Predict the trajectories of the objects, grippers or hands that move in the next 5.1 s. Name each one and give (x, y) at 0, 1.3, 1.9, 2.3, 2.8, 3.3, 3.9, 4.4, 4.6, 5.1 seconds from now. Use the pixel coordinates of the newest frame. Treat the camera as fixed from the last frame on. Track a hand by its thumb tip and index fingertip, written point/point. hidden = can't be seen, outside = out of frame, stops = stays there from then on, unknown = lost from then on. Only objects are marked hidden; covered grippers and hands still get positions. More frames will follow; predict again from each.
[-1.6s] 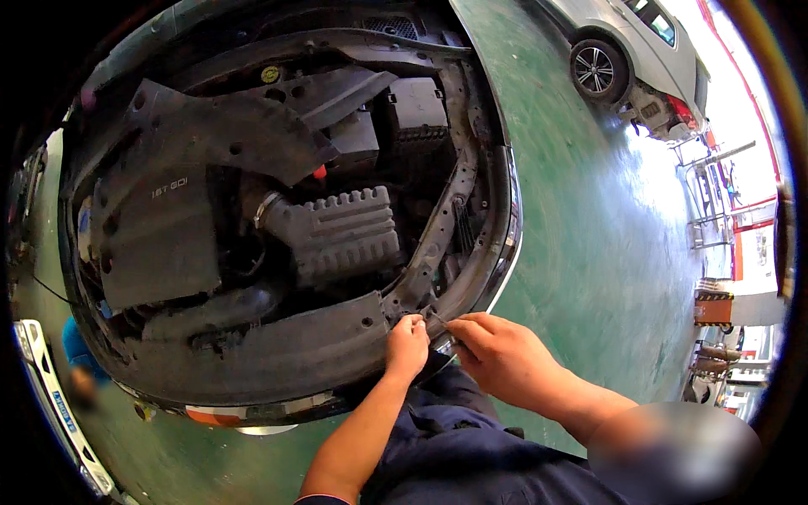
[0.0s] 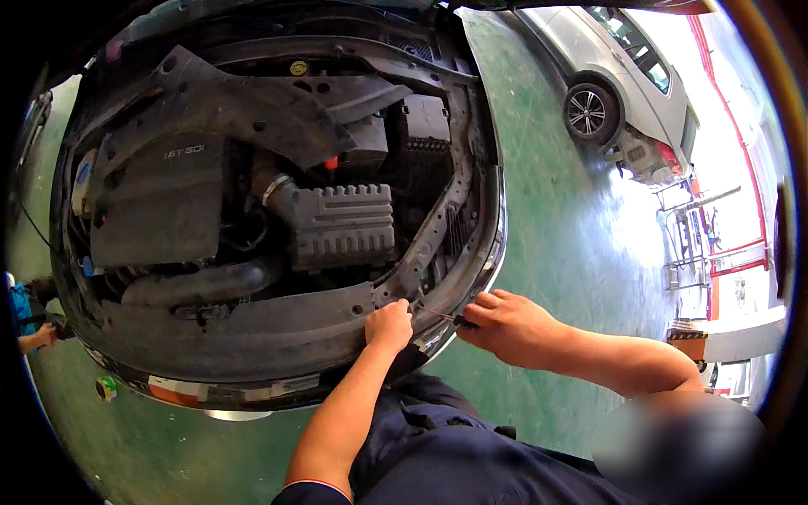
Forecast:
black-handled long screwdriver: (454, 319) (456, 311) (467, 311) (455, 345) (521, 344) (551, 325) (541, 279) (524, 260) (522, 251) (515, 237)
small dark screw: hidden hidden (352, 322) (321, 324) (403, 342) (460, 314) (459, 259) (464, 264) (463, 264) (486, 220)
left hand: (410, 315)/(403, 311) (409, 313)/(401, 311) (345, 312)/(359, 301) (307, 314)/(325, 314) (381, 333)/(400, 332) (447, 305)/(457, 307) (446, 251)/(458, 250) (460, 263)/(463, 267) (460, 265)/(463, 266) (465, 262)/(471, 265)
right hand: (469, 339)/(472, 327) (473, 326)/(473, 308) (492, 330)/(494, 309) (500, 365)/(502, 342) (551, 353)/(549, 336) (569, 342)/(572, 322) (562, 298)/(560, 280) (539, 293)/(534, 269) (535, 281)/(534, 261) (528, 261)/(525, 243)

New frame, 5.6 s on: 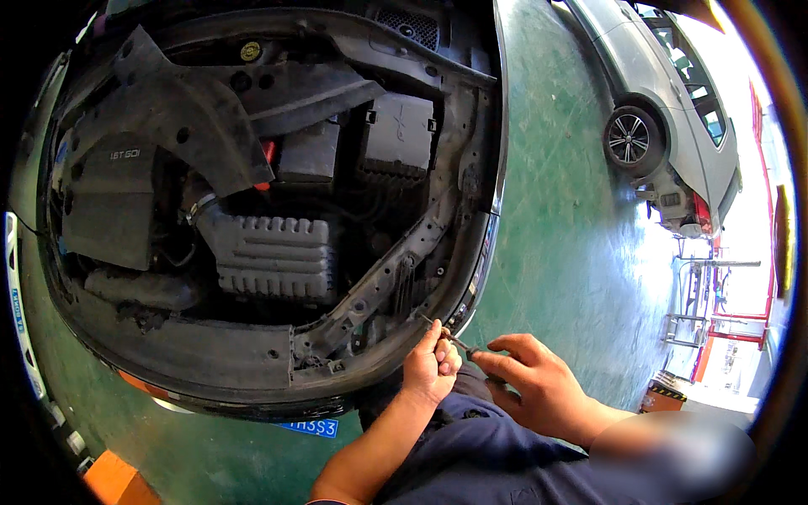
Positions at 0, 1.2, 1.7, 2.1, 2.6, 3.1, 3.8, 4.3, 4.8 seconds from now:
black-handled long screwdriver: (465, 348) (464, 359) (477, 343) (474, 335) (474, 339) (478, 340) (464, 329) (456, 347) (463, 334)
small dark screw: (423, 316) (427, 322) (432, 320) (432, 325) (430, 323) (436, 326) hidden hidden hidden
left hand: (434, 323)/(446, 333) (434, 323)/(438, 334) (424, 332)/(436, 343) (390, 335)/(381, 335) (399, 330)/(380, 333) (398, 328)/(386, 332) (400, 324)/(384, 326) (405, 324)/(393, 328) (409, 321)/(396, 324)
right hand: (487, 386)/(485, 354) (494, 393)/(478, 376) (489, 357)/(491, 336) (487, 359)/(498, 339) (494, 360)/(497, 346) (489, 356)/(499, 342) (496, 351)/(483, 326) (463, 375)/(467, 374) (496, 357)/(484, 334)

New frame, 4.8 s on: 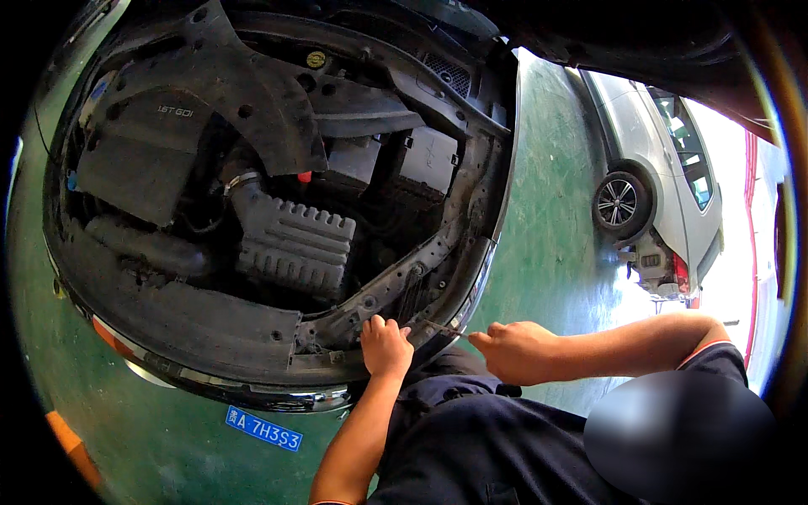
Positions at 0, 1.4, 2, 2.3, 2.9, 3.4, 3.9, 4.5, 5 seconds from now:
black-handled long screwdriver: (462, 335) (467, 345) (465, 349) (456, 346) (447, 378) (342, 340) (327, 334) (370, 331) (368, 342)
left hand: (406, 328)/(394, 330) (407, 329)/(395, 332) (402, 330)/(389, 332) (405, 333)/(386, 333) (318, 352)/(314, 351) (323, 350)/(317, 351) (326, 350)/(322, 352) (319, 351)/(315, 349) (231, 373)/(230, 372)
right hand: (490, 356)/(479, 338) (476, 367)/(479, 372) (481, 380)/(479, 359) (464, 371)/(464, 371) (476, 407)/(452, 380) (365, 365)/(370, 353) (355, 362)/(358, 348) (393, 363)/(383, 344) (383, 378)/(380, 366)

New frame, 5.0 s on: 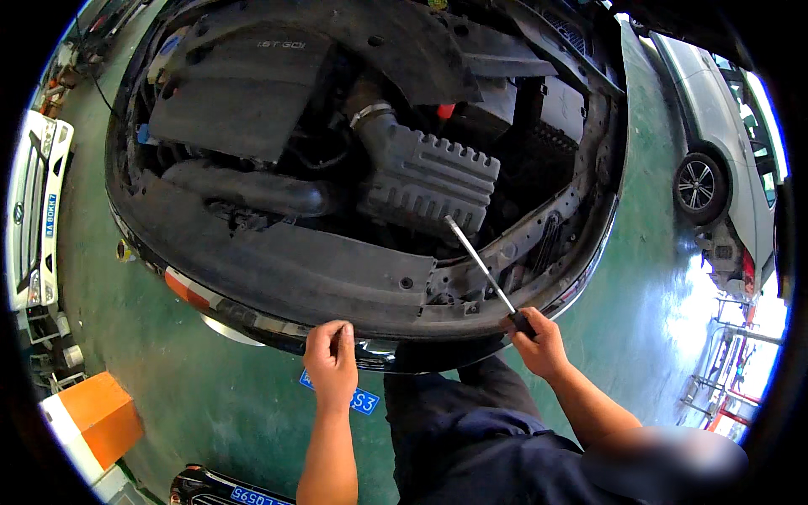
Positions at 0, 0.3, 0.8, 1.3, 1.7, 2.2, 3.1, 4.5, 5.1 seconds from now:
black-handled long screwdriver: (500, 293) (497, 296) (484, 290) (459, 297) (453, 298) (452, 301) (449, 306) (525, 376) (628, 316)
small dark screw: hidden hidden hidden hidden hidden hidden hidden (478, 297) (580, 263)
left hand: (347, 326)/(345, 326) (388, 295)/(381, 296) (453, 305)/(443, 304) (454, 308)/(443, 305) (452, 305)/(444, 306) (449, 307)/(445, 308) (449, 308)/(439, 308) (469, 286)/(478, 288) (576, 258)/(581, 256)
right hand: (513, 332)/(510, 320) (516, 332)/(519, 319) (503, 323)/(506, 307) (489, 315)/(488, 298) (484, 313)/(487, 299) (485, 314)/(489, 300) (476, 322)/(474, 304) (542, 403)/(535, 386) (646, 333)/(631, 320)

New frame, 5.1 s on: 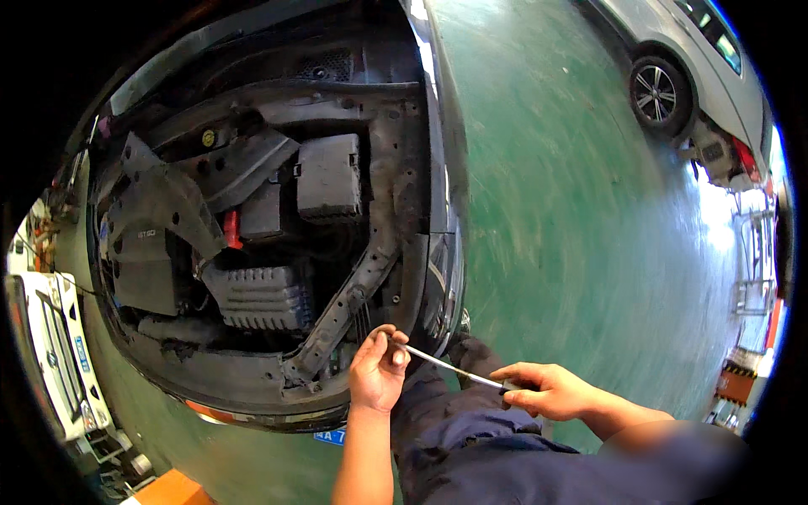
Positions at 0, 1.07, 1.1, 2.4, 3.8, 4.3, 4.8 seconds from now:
black-handled long screwdriver: (477, 379) (407, 225) (407, 223) (400, 215) (423, 219) (428, 217) (445, 234)
small dark screw: (386, 337) (368, 218) (366, 217) (371, 237) (373, 237) (376, 239) hidden
left hand: (377, 334)/(389, 328) (420, 263)/(418, 259) (418, 265)/(414, 260) (447, 254)/(402, 247) (451, 255)/(409, 246) (452, 252)/(410, 244) (456, 248)/(414, 239)
right hand: (506, 398)/(496, 377) (432, 256)/(419, 211) (431, 247)/(419, 197) (434, 221)/(408, 188) (446, 216)/(439, 200) (448, 219)/(465, 200) (469, 232)/(455, 229)

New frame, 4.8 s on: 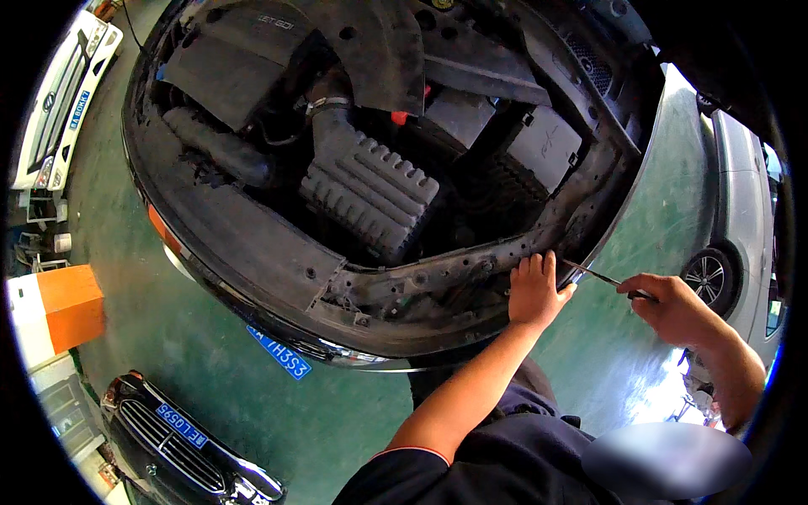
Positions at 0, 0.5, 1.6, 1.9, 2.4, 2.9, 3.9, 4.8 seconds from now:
black-handled long screwdriver: (617, 285) (596, 314) (394, 350) (391, 345) (390, 346) (393, 343) (404, 377) (370, 381)
left hand: (570, 285)/(549, 252) (477, 324)/(468, 319) (353, 309)/(348, 302) (356, 307)/(346, 300) (358, 305)/(347, 303) (359, 306)/(347, 305) (362, 302)/(351, 301) (366, 303)/(356, 300)
right hand: (638, 301)/(624, 288) (612, 331)/(604, 312) (402, 369)/(410, 353) (397, 363)/(401, 340) (399, 376)/(405, 353) (404, 375)/(406, 344) (416, 410)/(421, 381) (392, 425)/(381, 397)

